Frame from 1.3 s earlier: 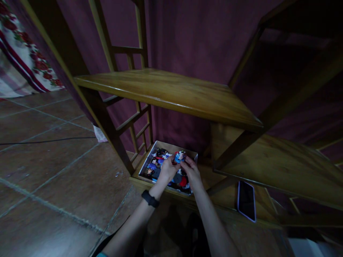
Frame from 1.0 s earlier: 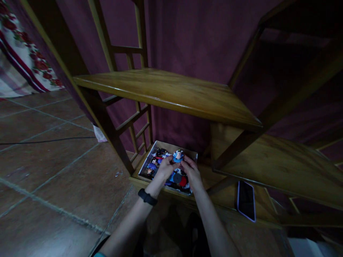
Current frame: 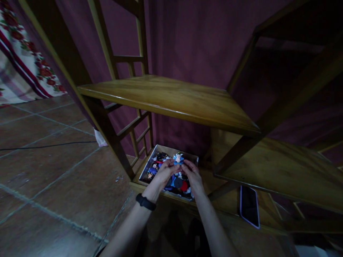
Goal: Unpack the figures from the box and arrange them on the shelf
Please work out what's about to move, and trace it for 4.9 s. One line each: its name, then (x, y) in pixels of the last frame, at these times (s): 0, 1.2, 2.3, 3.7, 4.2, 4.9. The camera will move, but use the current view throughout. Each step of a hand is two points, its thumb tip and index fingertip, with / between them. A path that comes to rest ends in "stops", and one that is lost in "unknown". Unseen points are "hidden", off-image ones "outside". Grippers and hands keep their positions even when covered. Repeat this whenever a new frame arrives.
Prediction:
small figurine with round blue base: (178, 158) (176, 167) (177, 208) (182, 214) (178, 215) (181, 211)
left hand: (181, 166)/(179, 161) (177, 177)/(171, 168) (179, 222)/(172, 208) (178, 223)/(174, 212) (177, 229)/(173, 212) (177, 221)/(174, 209)
right hand: (184, 165)/(184, 161) (186, 184)/(183, 180) (182, 224)/(181, 207) (184, 232)/(181, 215) (181, 232)/(178, 217) (183, 229)/(182, 214)

